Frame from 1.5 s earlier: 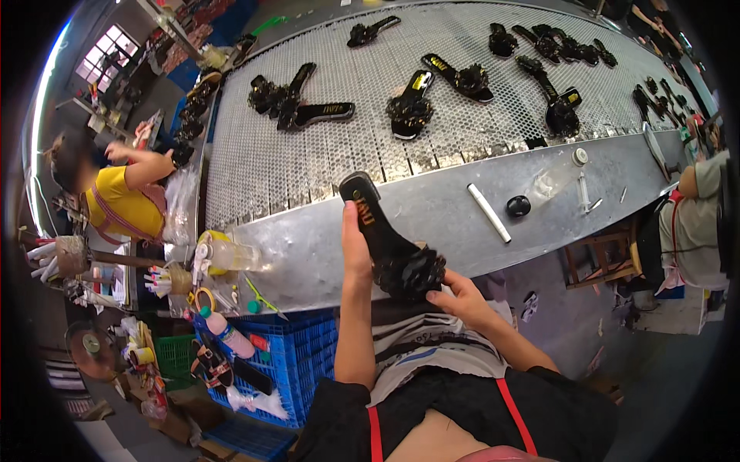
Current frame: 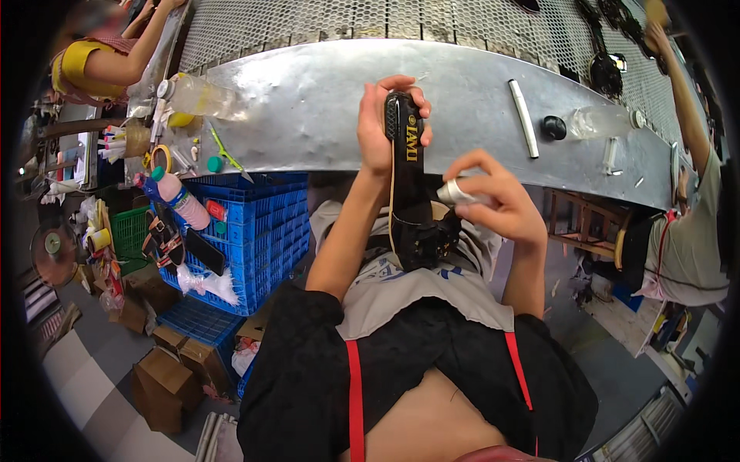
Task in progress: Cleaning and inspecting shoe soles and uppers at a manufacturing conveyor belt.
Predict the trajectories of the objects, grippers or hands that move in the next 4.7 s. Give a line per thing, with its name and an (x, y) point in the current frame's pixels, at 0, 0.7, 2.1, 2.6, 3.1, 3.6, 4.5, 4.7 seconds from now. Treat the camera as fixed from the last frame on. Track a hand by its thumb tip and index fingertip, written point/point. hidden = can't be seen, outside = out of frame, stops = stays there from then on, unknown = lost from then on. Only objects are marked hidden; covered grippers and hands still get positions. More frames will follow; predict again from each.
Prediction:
black sandal with ruffled bow: (413, 185) (416, 188) (404, 194) (402, 187) (390, 93) (396, 91) outside outside
white wiping cloth: (456, 192) (433, 76) (396, 162) (431, 194) (479, 177) (495, 129) stops
left hand: (363, 85)/(411, 81) (374, 97)/(422, 86) (368, 104)/(397, 99) (373, 92)/(404, 95) (327, 52)/(320, 34) (415, 126)/(403, 89) (441, 3)/outside (528, 50)/(523, 23)
right hand: (458, 228)/(449, 206) (461, 98)/(432, 85) (431, 183)/(401, 174) (463, 193)/(437, 194) (488, 187)/(480, 170) (493, 162)/(486, 135) (487, 143)/(491, 123) (491, 147)/(495, 126)

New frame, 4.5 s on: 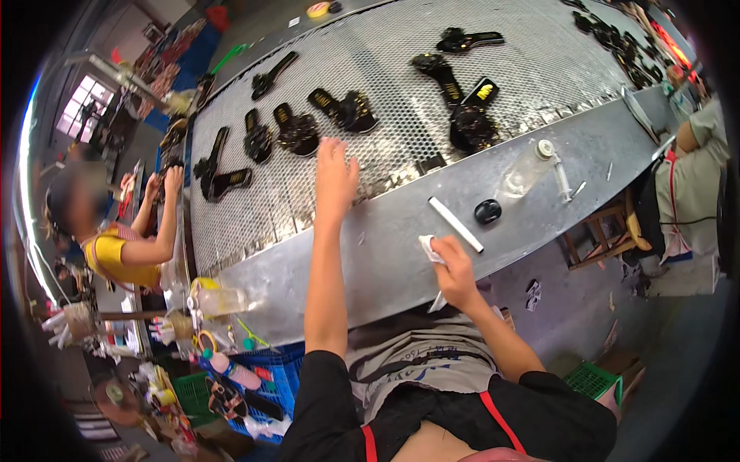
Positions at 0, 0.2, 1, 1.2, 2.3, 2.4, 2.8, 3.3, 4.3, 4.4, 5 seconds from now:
black sandal with ruffled bow: (474, 117) (474, 117) (361, 191) (346, 250) (335, 250) (334, 250) (336, 254) (345, 251) (344, 254) (344, 253) (346, 248)
white wiping cloth: (431, 249) (431, 253) (438, 252) (436, 250) (376, 274) (363, 260) (385, 285) (549, 174) (595, 164) (586, 163) (306, 271)
left hand: (352, 157)/(339, 140) (437, 150)/(422, 125) (312, 140)/(308, 126) (305, 197)/(305, 187) unknown
right hand: (437, 260)/(430, 244) (440, 263)/(431, 247) (446, 265)/(436, 250) (442, 260)/(431, 245) (394, 290)/(377, 279) (381, 277)/(364, 265) (405, 305)/(384, 289) (540, 170)/(555, 149) (591, 142)/(603, 142) (577, 144)/(593, 138) (310, 294)/(297, 257)

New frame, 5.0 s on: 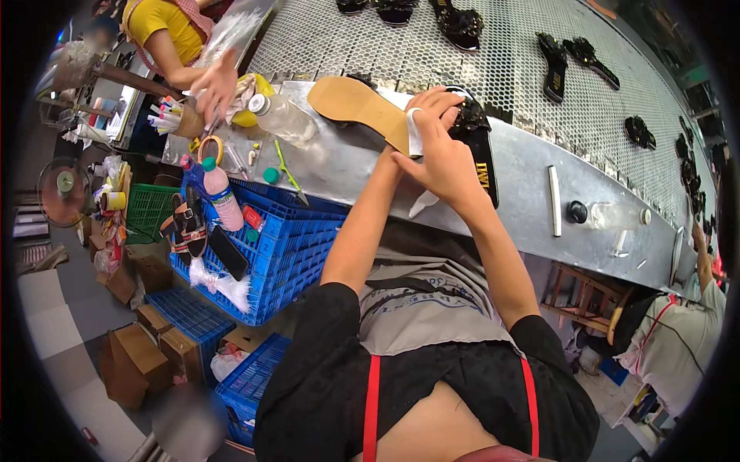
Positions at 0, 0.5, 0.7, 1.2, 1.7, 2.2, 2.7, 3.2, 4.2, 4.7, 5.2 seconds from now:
black sandal with ruffled bow and tan sole: (361, 113) (434, 166) (444, 197) (448, 199) (455, 188) (459, 190) (466, 200) (409, 227) (412, 257) (415, 252) (415, 245)
white wiping cloth: (415, 136) (497, 264) (507, 292) (501, 258) (507, 248) (509, 251) (513, 260) (473, 316) (444, 320) (471, 301) (485, 289)
clear plastic bottle with white cap: (284, 120) (284, 120) (284, 120) (262, 119) (206, 92) (233, 79) (236, 91) stops
left hand: (455, 111)/(460, 97) (375, 101)/(401, 80) (371, 126)/(379, 114) (294, 114)/(238, 119) (230, 88)/(186, 96) (257, 78)/(211, 77) (230, 121)/(220, 102) (390, 148)/(417, 149) (379, 181)/(411, 188) (376, 180)/(402, 160) (342, 160)/(405, 147)
right hand: (399, 161)/(417, 117) (492, 247)/(502, 256) (478, 269)/(506, 275) (471, 253)/(509, 241) (478, 245)/(515, 228) (483, 251)/(517, 230) (487, 260)/(524, 243) (451, 338)/(458, 307) (459, 317)/(449, 322) (470, 305)/(458, 299) (453, 319)/(479, 273)

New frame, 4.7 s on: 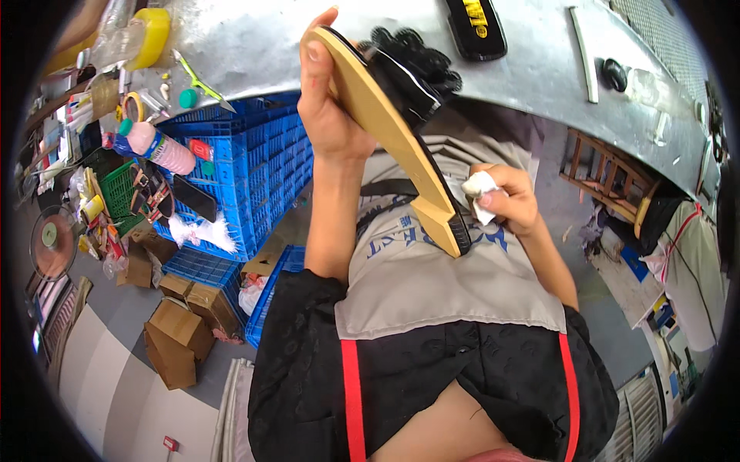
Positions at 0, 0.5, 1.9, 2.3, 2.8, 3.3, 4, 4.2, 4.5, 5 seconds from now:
black sandal with ruffled bow and tan sole: (391, 133) (382, 127) (373, 141) (456, 122) (497, 124) (412, 134) (407, 158) (410, 178) (423, 212) (429, 218)
white wiping cloth: (481, 193) (499, 179) (547, 50) stops
white marker pen: (584, 54) (584, 54) (581, 27) (608, 21) outside hidden (532, 138) (565, 61) (612, 39) (577, 19)
small white marker cap: hidden hidden hidden hidden hidden outside (390, 30) (410, 40) (444, 51) (399, 42)
left hand: (295, 50)/(331, 13) (221, 46)/outside (304, 17)/(327, 56) outside outside/(537, 16) outside/(401, 9) (361, 12)/(408, 37) (374, 10)/(424, 69) (412, 33)/(441, 111) (440, 70)/(458, 121)
right hand: (480, 202)/(463, 192) (458, 225)/(489, 157) (583, 33)/(588, 29) outside unknown

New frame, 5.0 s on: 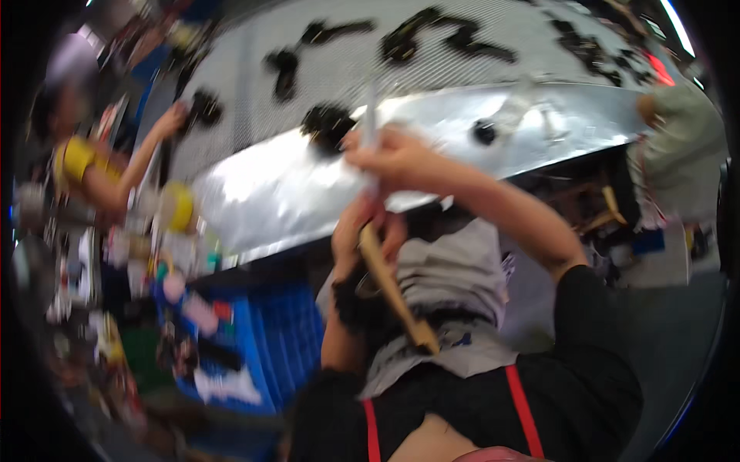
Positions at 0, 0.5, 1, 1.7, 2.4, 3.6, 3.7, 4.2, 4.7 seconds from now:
black sandal with ruffled bow and tan sole: (387, 289) (371, 284) (363, 285) (361, 304) (339, 311) stops
white marker pen: (371, 133) hidden hidden (462, 268) (417, 299) (422, 310) stops
small white marker cap: (331, 195) (321, 203) (312, 209) (296, 248) (287, 269) (286, 266) (285, 266) (286, 263) (291, 262)
left hand: (351, 198)/(374, 221) (319, 188)/(360, 189) (307, 202)/(326, 216) (286, 251)/(314, 251) (274, 267)/(302, 269) (274, 266)/(308, 267) stops
right hand: (344, 159)/(346, 164) (384, 200)/(395, 179) (537, 83)/(526, 78) (458, 299)/(440, 256) (399, 318)/(396, 299) (402, 328)/(399, 308) stops

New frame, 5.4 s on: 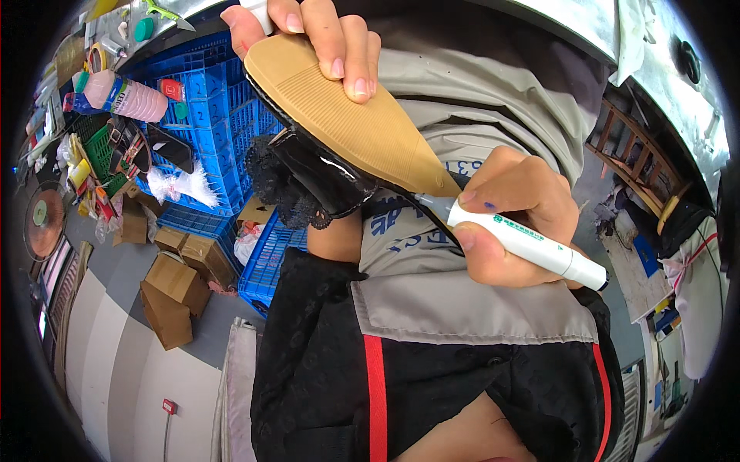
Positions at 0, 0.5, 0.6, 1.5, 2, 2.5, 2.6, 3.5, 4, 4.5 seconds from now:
white marker pen: (515, 240) (516, 242) (516, 244) (504, 235) (542, 234) (546, 216) (539, 217) stops
right hand: (455, 234)/(478, 208) (456, 237)/(478, 209) (457, 237)/(484, 209) (444, 233)/(463, 202) (510, 242)/(519, 185) (479, 224)/(487, 187) (478, 227)/(484, 190) unknown

